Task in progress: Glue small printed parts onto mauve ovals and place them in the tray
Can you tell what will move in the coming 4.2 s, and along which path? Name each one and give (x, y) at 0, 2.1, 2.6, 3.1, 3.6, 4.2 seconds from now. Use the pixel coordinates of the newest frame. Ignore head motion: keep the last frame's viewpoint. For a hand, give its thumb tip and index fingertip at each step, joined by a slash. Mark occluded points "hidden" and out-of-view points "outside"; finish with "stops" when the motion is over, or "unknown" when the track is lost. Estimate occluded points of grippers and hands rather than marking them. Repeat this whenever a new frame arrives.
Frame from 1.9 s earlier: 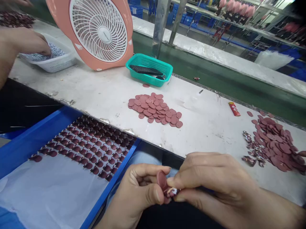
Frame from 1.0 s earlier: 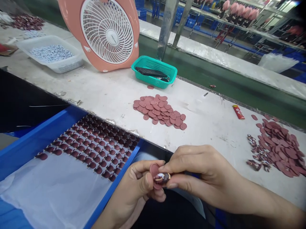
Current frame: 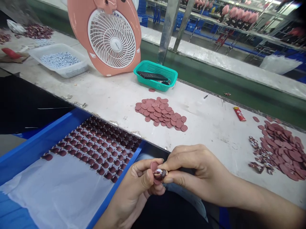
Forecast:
mauve oval: (155, 170) (20, 168) (20, 167) (42, 160) stops
small printed part: (160, 174) (15, 167) (16, 165) (39, 157) stops
translucent glue bottle: (197, 106) (197, 106) (197, 106) (197, 106) (196, 107) (199, 151)
left hand: (155, 170)/(161, 162) (40, 168)/(32, 167) (40, 166)/(34, 165) unknown

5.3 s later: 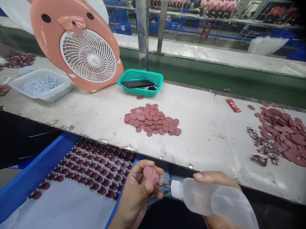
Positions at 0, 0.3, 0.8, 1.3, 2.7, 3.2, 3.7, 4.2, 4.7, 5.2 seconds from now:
translucent glue bottle: (213, 200) (212, 198) (211, 199) (211, 198) (193, 106) (189, 111) stops
mauve oval: (151, 174) (150, 176) (150, 176) (150, 176) hidden hidden (146, 157) (153, 184) (153, 186) (151, 190)
small printed part: hidden hidden hidden hidden (197, 72) (199, 79) (206, 74) hidden hidden hidden
right hand: (213, 213)/(199, 177) (205, 215)/(195, 175) (207, 217)/(196, 178) (203, 203)/(195, 174) (185, 107)/(183, 104) (199, 77)/(200, 76) (203, 79)/(201, 79) (164, 185)/(158, 179) (163, 196)/(155, 195) (161, 201)/(152, 200)

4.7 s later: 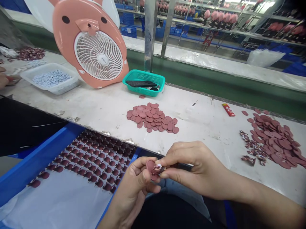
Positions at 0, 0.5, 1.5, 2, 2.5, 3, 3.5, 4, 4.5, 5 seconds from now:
mauve oval: (152, 169) (150, 171) (148, 169) (146, 167) (146, 173) (148, 173) (147, 170) (147, 169) (145, 172) (145, 169)
small printed part: hidden (147, 175) (137, 170) (132, 172) (140, 166) (140, 166) (137, 167) (136, 167) (129, 171) hidden
left hand: (151, 169)/(155, 161) (149, 179)/(153, 164) (146, 173)/(151, 163) (146, 171)/(150, 160) (138, 172)/(153, 163) (142, 171)/(154, 166) (141, 169)/(153, 164) (141, 169)/(152, 162) (143, 178)/(149, 165) (142, 176)/(151, 163)
right hand: (160, 175)/(154, 173) (159, 179)/(151, 177) (156, 176)/(151, 178) (154, 177)/(151, 182) (155, 174)/(153, 175) (153, 173)/(150, 175) (153, 172)/(149, 173) (154, 173)/(151, 173) (155, 182)/(152, 183) (153, 179)/(151, 180)

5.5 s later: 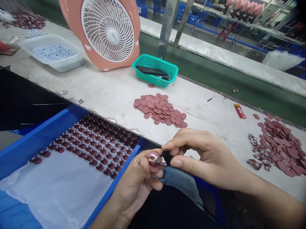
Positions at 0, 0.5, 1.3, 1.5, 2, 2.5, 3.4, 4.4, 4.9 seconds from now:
mauve oval: (154, 163) (153, 162) (141, 164) (143, 158) (144, 158) (140, 142) outside outside hidden
small printed part: (157, 160) (156, 158) (152, 173) (147, 163) (147, 162) (136, 151) outside outside hidden
left hand: (145, 159)/(158, 155) (146, 156)/(157, 159) (142, 177)/(140, 153) (134, 162)/(146, 149) (136, 162)/(148, 152) (134, 153)/(131, 151) (17, 171)/(8, 172) (28, 168)/(19, 168) unknown
right hand: (168, 163)/(163, 153) (165, 160)/(159, 155) (174, 162)/(168, 156) (160, 169)/(155, 153) (151, 164)/(146, 166) (146, 155)/(139, 148) unknown

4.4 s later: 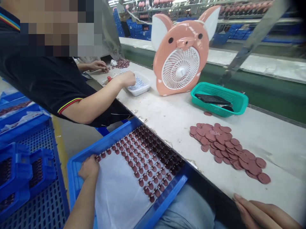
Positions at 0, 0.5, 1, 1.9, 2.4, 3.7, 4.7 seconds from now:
translucent glue bottle: (275, 149) (275, 149) (275, 149) outside (285, 217) hidden hidden
mauve oval: (98, 159) hidden hidden (108, 161) stops
small printed part: (97, 156) hidden hidden (107, 158) stops
small printed part: hidden (277, 88) (270, 96) (286, 138) (299, 173) stops
mauve oval: hidden hidden hidden (232, 181) outside (258, 223) (252, 220)

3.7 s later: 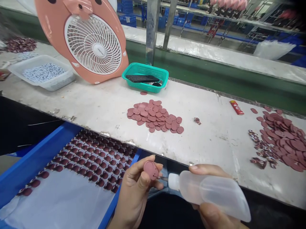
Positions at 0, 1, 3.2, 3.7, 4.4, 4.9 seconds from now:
translucent glue bottle: (210, 192) (210, 191) (179, 102) stops
mauve oval: (151, 170) (150, 169) hidden hidden (157, 175) (159, 185)
small printed part: hidden hidden (165, 63) (170, 67) (189, 162) (171, 188)
right hand: (206, 207)/(195, 170) (202, 206)/(194, 169) (188, 87)/(188, 85) (166, 67)/(168, 66) (181, 164)/(181, 157) (169, 191)/(166, 184)

